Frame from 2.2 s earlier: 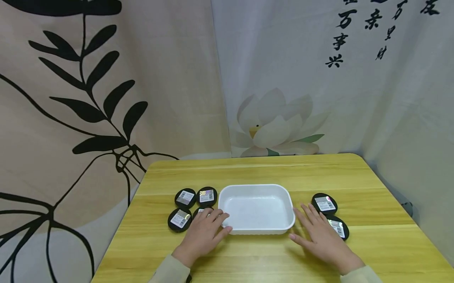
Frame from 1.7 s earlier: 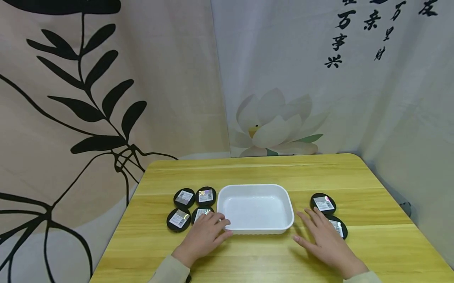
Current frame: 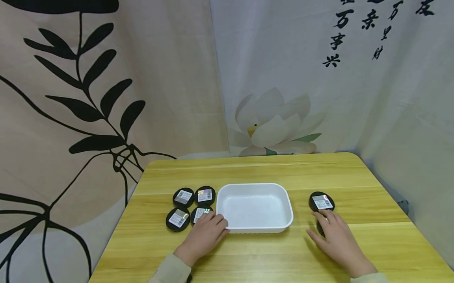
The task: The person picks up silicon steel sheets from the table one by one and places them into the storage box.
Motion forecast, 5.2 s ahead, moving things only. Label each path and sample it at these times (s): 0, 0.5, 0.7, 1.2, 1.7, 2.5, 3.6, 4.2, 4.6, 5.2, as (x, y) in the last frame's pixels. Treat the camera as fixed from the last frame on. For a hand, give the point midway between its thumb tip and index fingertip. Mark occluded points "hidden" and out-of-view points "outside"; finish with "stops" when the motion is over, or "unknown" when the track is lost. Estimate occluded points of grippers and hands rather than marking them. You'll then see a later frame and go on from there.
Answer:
right hand: (305, 221) (312, 222) (315, 222) (317, 220) (320, 222) (324, 225) stops

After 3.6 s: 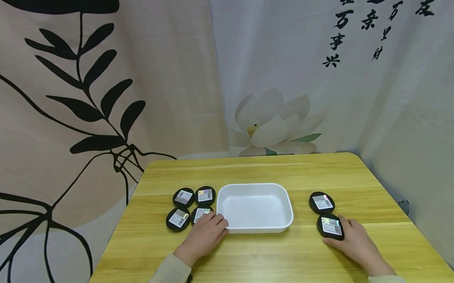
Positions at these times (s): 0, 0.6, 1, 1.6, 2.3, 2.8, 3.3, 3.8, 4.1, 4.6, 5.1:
round black disc with barcode label (silicon steel sheet): (331, 226) (331, 226) (331, 226) (330, 225) (329, 224) (327, 223) (325, 221) (323, 218) (322, 217) (318, 214) (316, 212)
right hand: (328, 227) (326, 227) (326, 227) (325, 226) (325, 225) (323, 224) (321, 222) (319, 219) (318, 217) (314, 213) (313, 211)

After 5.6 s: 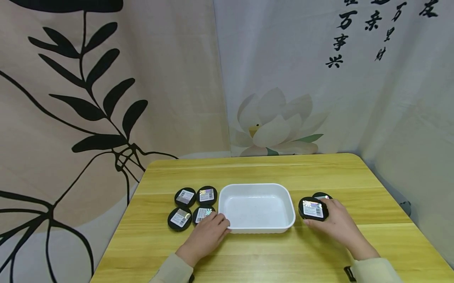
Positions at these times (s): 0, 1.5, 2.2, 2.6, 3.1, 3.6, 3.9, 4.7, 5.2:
round black disc with barcode label (silicon steel sheet): (313, 209) (300, 204) (294, 202) (290, 200) (284, 200) (280, 200) (278, 200) (276, 200) (274, 198)
right hand: (308, 208) (296, 206) (290, 203) (285, 201) (280, 201) (275, 201) (274, 201) (271, 201) (269, 199)

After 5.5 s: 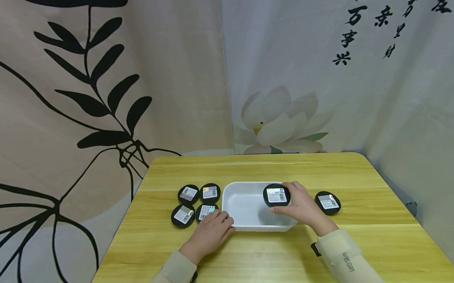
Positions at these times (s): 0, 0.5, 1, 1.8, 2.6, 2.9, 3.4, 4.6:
round black disc with barcode label (silicon steel sheet): (277, 196) (273, 193) (268, 193) (261, 192) (258, 191) (258, 190) (256, 190) (249, 186)
right hand: (272, 197) (269, 195) (263, 194) (256, 193) (253, 192) (253, 192) (251, 191) (245, 187)

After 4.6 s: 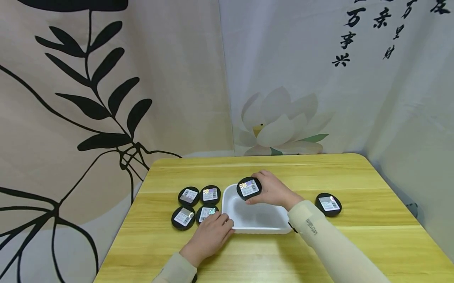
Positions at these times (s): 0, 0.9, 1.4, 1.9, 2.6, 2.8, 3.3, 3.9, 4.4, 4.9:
round black disc with barcode label (silicon steel sheet): (249, 188) (246, 189) (244, 190) (242, 191) (240, 196) (239, 196) (238, 200) (237, 204) stops
right hand: (245, 189) (242, 190) (240, 191) (238, 193) (236, 196) (235, 197) (234, 201) (233, 206) stops

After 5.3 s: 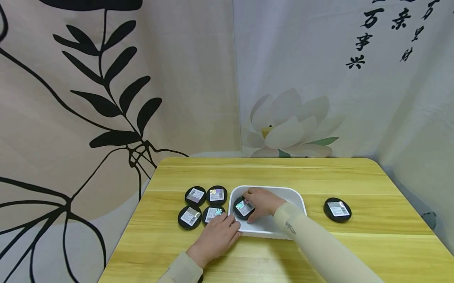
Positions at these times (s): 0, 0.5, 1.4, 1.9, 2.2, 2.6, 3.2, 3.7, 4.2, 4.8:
right hand: (240, 208) (240, 209) (242, 209) (241, 207) (241, 204) (244, 201) (248, 203) (250, 205) (254, 206) (262, 211)

